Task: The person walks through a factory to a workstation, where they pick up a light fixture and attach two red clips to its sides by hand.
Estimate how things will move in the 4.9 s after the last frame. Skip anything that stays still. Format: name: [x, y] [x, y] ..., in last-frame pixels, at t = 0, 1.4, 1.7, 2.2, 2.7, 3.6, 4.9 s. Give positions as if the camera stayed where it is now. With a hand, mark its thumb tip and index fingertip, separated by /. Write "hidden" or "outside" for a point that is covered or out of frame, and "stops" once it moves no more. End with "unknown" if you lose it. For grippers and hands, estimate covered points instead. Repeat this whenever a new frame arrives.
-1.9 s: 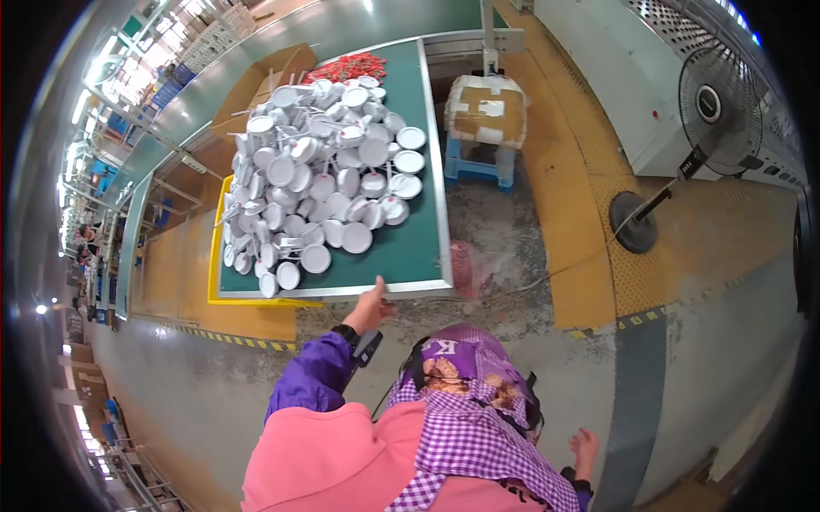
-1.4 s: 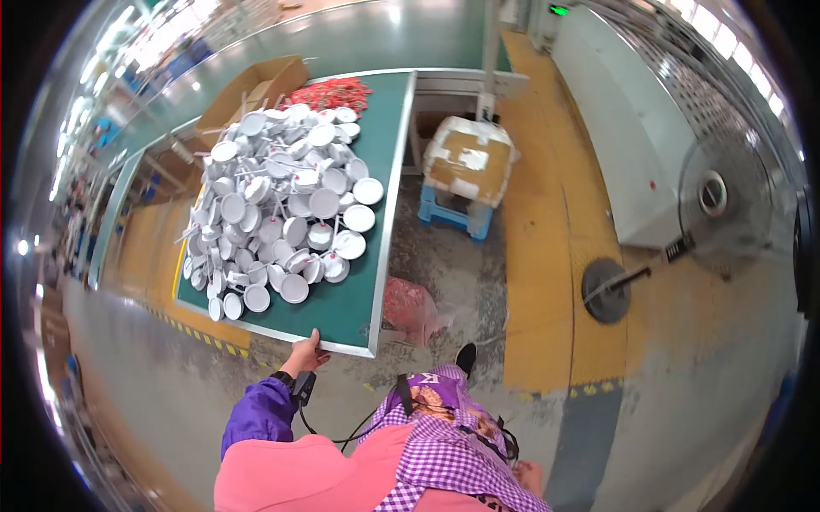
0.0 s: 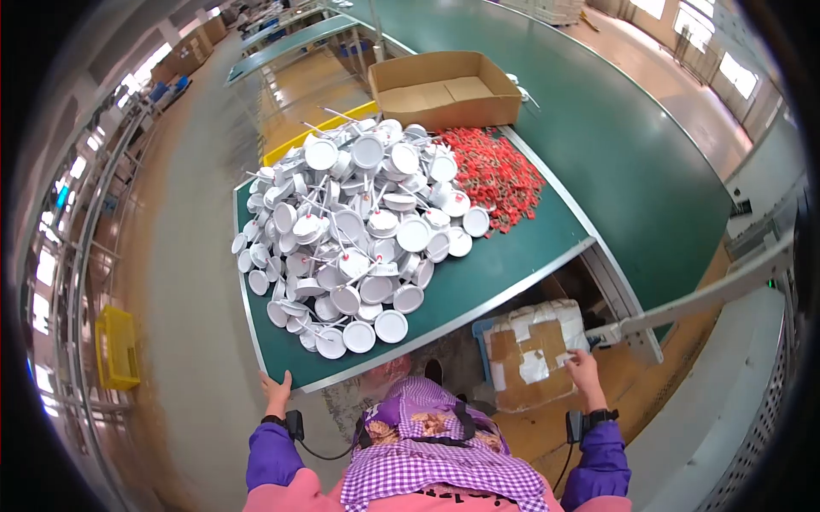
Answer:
white round light fixture with cable: [437, 246] [437, 246] [437, 246] [437, 246] [437, 246] [437, 246] [503, 244]
left hand: [288, 373]/[256, 370] [297, 380]/[257, 377] [294, 378]/[257, 379] [296, 374]/[273, 381] [422, 274]/[412, 251] [451, 289]/[436, 279] [513, 236]/[501, 219]
right hand: [564, 363]/[567, 353] [554, 284]/[553, 258] [553, 283]/[552, 258] [550, 282]/[551, 259] [548, 281]/[550, 259] [528, 241]/[526, 234] [540, 214]/[536, 210]

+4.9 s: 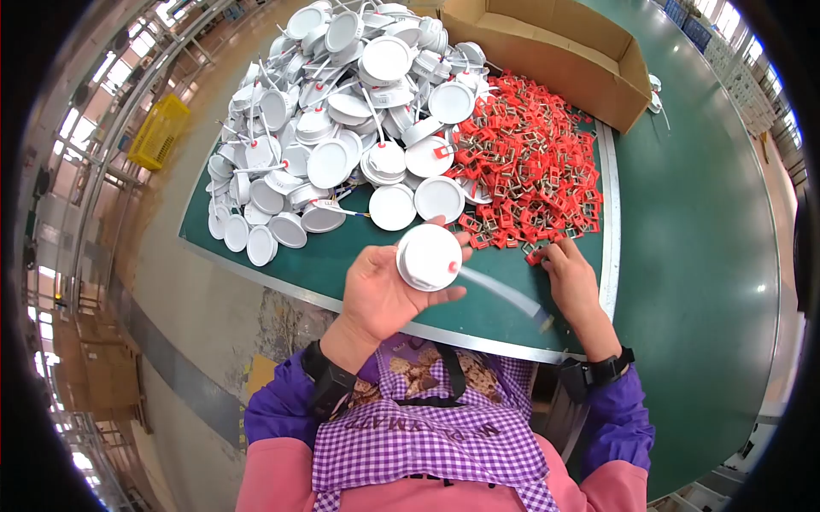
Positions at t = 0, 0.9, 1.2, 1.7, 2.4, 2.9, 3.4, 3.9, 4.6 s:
white round light fixture with cable: [428, 257] [484, 288] [475, 281] [511, 276] [505, 272] [505, 281] [487, 306] [436, 292] [454, 289]
red spring clip: [534, 257] [543, 264] [553, 262] [571, 263] [538, 264] [534, 274] [515, 289] hidden hidden
red spring clip: hidden hidden hidden hidden [534, 259] [534, 259] [534, 259] [531, 259] [562, 274]
left hand: [405, 257]/[445, 218] [493, 301]/[491, 278] [498, 293]/[495, 271] [530, 287]/[524, 262] [517, 284]/[512, 262] [513, 295]/[513, 275] [496, 316]/[499, 297] [426, 277]/[426, 268] [438, 279]/[446, 274]
right hand: [547, 264]/[547, 253] [548, 272]/[551, 266] [548, 271]/[549, 267] [566, 274]/[569, 269] [538, 286]/[542, 278] [534, 288]/[541, 281] [511, 305]/[513, 283] [533, 268]/[535, 255] [573, 265]/[575, 258]

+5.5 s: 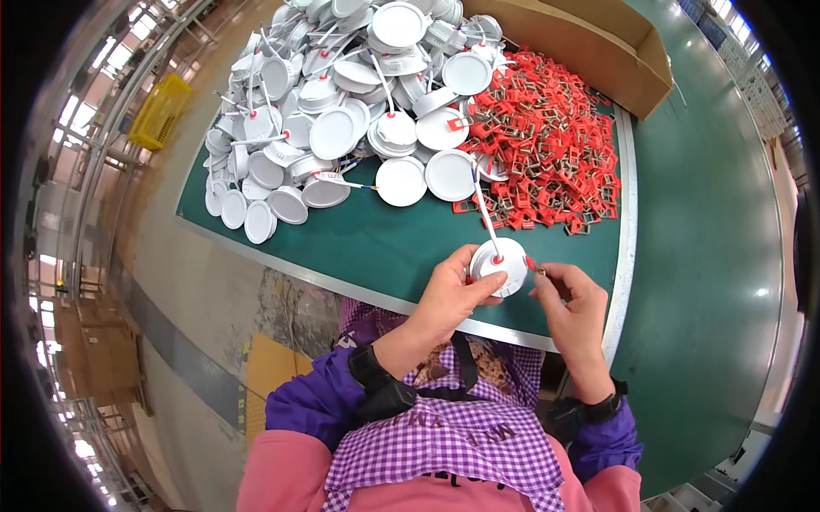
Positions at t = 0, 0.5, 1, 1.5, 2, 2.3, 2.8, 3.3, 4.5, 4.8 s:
white round light fixture with cable: [498, 266] [506, 261] [504, 263] [492, 286] [550, 294] [667, 267] [676, 255] stops
white round light fixture with cable: [401, 182] [401, 182] [401, 182] [401, 182] [401, 182] [404, 181] [414, 205] [376, 219] [504, 279] [503, 284]
red spring clip: hidden [481, 274] [475, 274] [494, 288] [513, 301] [652, 259] [662, 244] stops
red spring clip: [532, 265] [530, 260] [529, 261] [531, 274] [567, 279] hidden hidden hidden hidden hidden
red spring clip: hidden hidden hidden hidden hidden hidden hidden [591, 236] [524, 267] [524, 272]
left hand: [503, 276]/[499, 257] [507, 279]/[507, 255] [504, 283]/[507, 260] [502, 298]/[504, 274] [533, 316]/[544, 278] [420, 201]/[411, 167] [429, 223]/[416, 180] [369, 217]/[382, 191] [516, 295]/[514, 270] [510, 300]/[513, 274]
right hand: [541, 278]/[542, 271] [532, 281]/[535, 273] [529, 278]/[534, 277] [524, 293]/[536, 276] [568, 299]/[571, 270] [680, 273]/[676, 272] [592, 241]/[591, 232] [592, 247]/[596, 245] [533, 292]/[534, 280] [536, 296]/[532, 285]

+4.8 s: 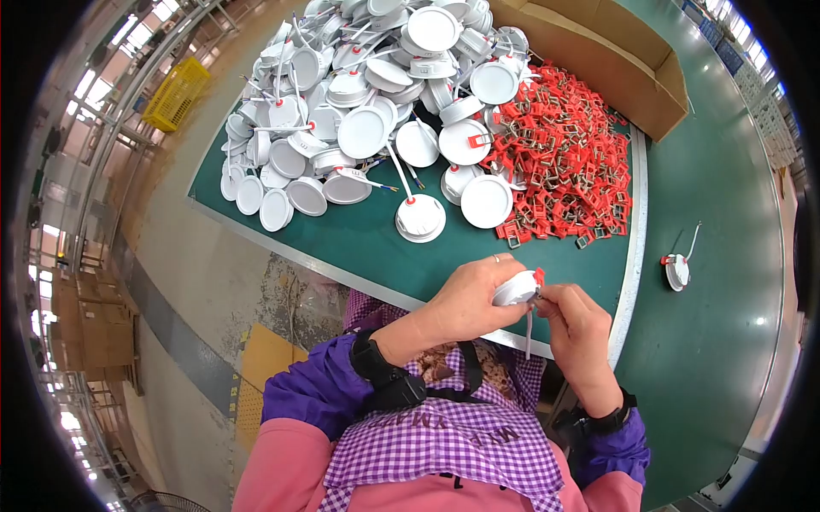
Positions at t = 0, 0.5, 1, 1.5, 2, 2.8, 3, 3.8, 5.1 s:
white round light fixture with cable: [516, 289] [523, 305] [509, 283] [513, 268] [516, 269] [521, 299] [553, 294] [670, 278] [670, 278]
white round light fixture with cable: [420, 218] [420, 218] [420, 218] [420, 218] [420, 218] [420, 218] [420, 218] [439, 243] [451, 254]
red spring clip: [538, 279] [546, 287] [528, 285] [508, 283] [486, 280] [490, 301] [519, 299] [657, 270] [657, 270]
red spring clip: hidden hidden [581, 243] [570, 276] [542, 267] [554, 286] hidden hidden hidden
left hand: [523, 305]/[527, 280] [529, 324]/[532, 302] [505, 285]/[505, 251] [510, 268]/[505, 251] [520, 280]/[511, 254] [525, 316]/[530, 289] [525, 303]/[526, 277] [435, 223]/[433, 216] [448, 237]/[443, 232]
right hand: [548, 303]/[545, 292] [541, 309]/[553, 281] [579, 248]/[587, 242] [578, 279]/[584, 284] [548, 286]/[548, 278] [543, 308]/[554, 276] [584, 294]/[584, 274] [602, 226]/[604, 219] [553, 220]/[551, 196]

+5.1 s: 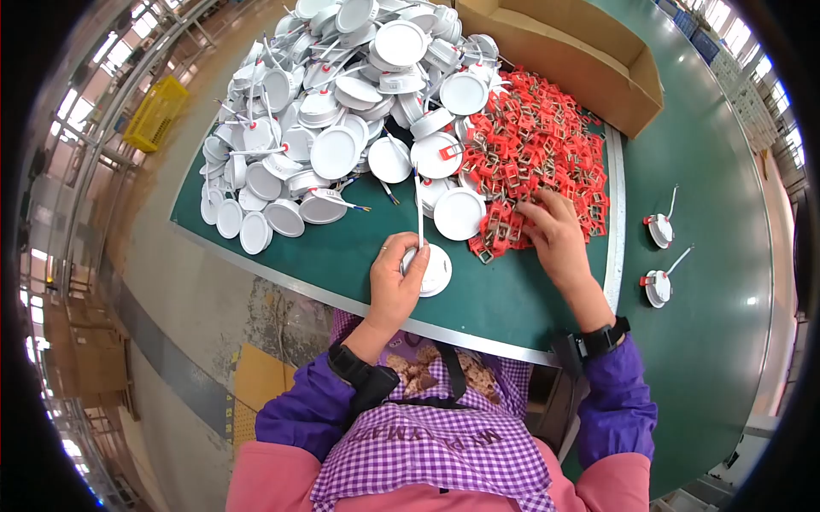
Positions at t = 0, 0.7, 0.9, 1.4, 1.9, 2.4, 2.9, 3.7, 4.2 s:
white round light fixture with cable: [428, 269] [426, 268] [425, 267] [418, 266] [418, 268] [468, 284] [483, 283] [485, 297] [446, 275]
red spring clip: hidden [463, 275] [463, 275] [463, 275] [462, 274] [515, 268] [512, 274] [516, 280] hidden
left hand: [424, 252]/[419, 247] [427, 252]/[424, 247] [427, 251]/[424, 245] [413, 248]/[410, 240] [407, 247]/[407, 234] [469, 283]/[462, 264] [489, 290]/[478, 267] [492, 308]/[497, 278] [448, 295]/[442, 254]
right hand: [528, 227]/[525, 204] [704, 356]/[702, 300] [775, 313]/[775, 269] [542, 73]/[536, 59] [483, 287]/[477, 277] [520, 278]/[524, 264] [518, 291]/[524, 279] [516, 300]/[528, 274] [491, 315]/[500, 281]

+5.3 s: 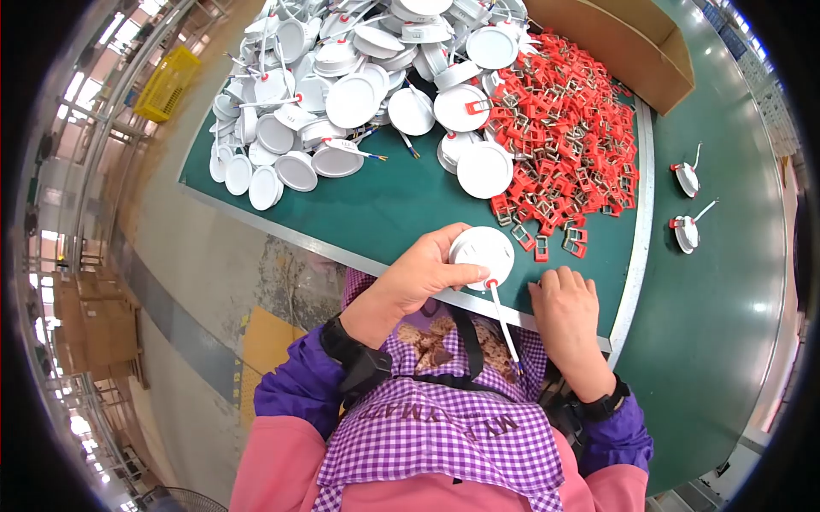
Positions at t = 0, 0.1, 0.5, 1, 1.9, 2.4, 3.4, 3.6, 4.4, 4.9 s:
white round light fixture with cable: [482, 257] [485, 260] [518, 266] [520, 257] [610, 255] [696, 245] stops
white round light fixture with cable: [486, 169] [486, 169] [486, 169] [486, 169] [486, 169] [488, 169] [509, 230] [512, 236] [520, 246] [509, 276]
red spring clip: hidden hidden [552, 266] [548, 255] [636, 246] hidden hidden hidden hidden hidden
red spring clip: hidden hidden hidden hidden hidden hidden [571, 231] [550, 231] [554, 239] [538, 256]
left hand: [487, 273]/[488, 243] [493, 277]/[496, 247] [522, 283]/[522, 253] [528, 280]/[532, 248] [537, 251]/[552, 202] [467, 187]/[510, 153] [516, 239]/[521, 216] [524, 252]/[524, 225] [532, 261]/[535, 233] [521, 300]/[529, 257]
right hand: [540, 292]/[548, 291] [541, 294]/[550, 293] [563, 278]/[567, 270] [550, 277]/[553, 268] [637, 263]/[637, 238] [608, 258]/[611, 251] [580, 239]/[585, 231] [557, 252]/[560, 239] [557, 251]/[566, 240] [540, 280]/[543, 247]

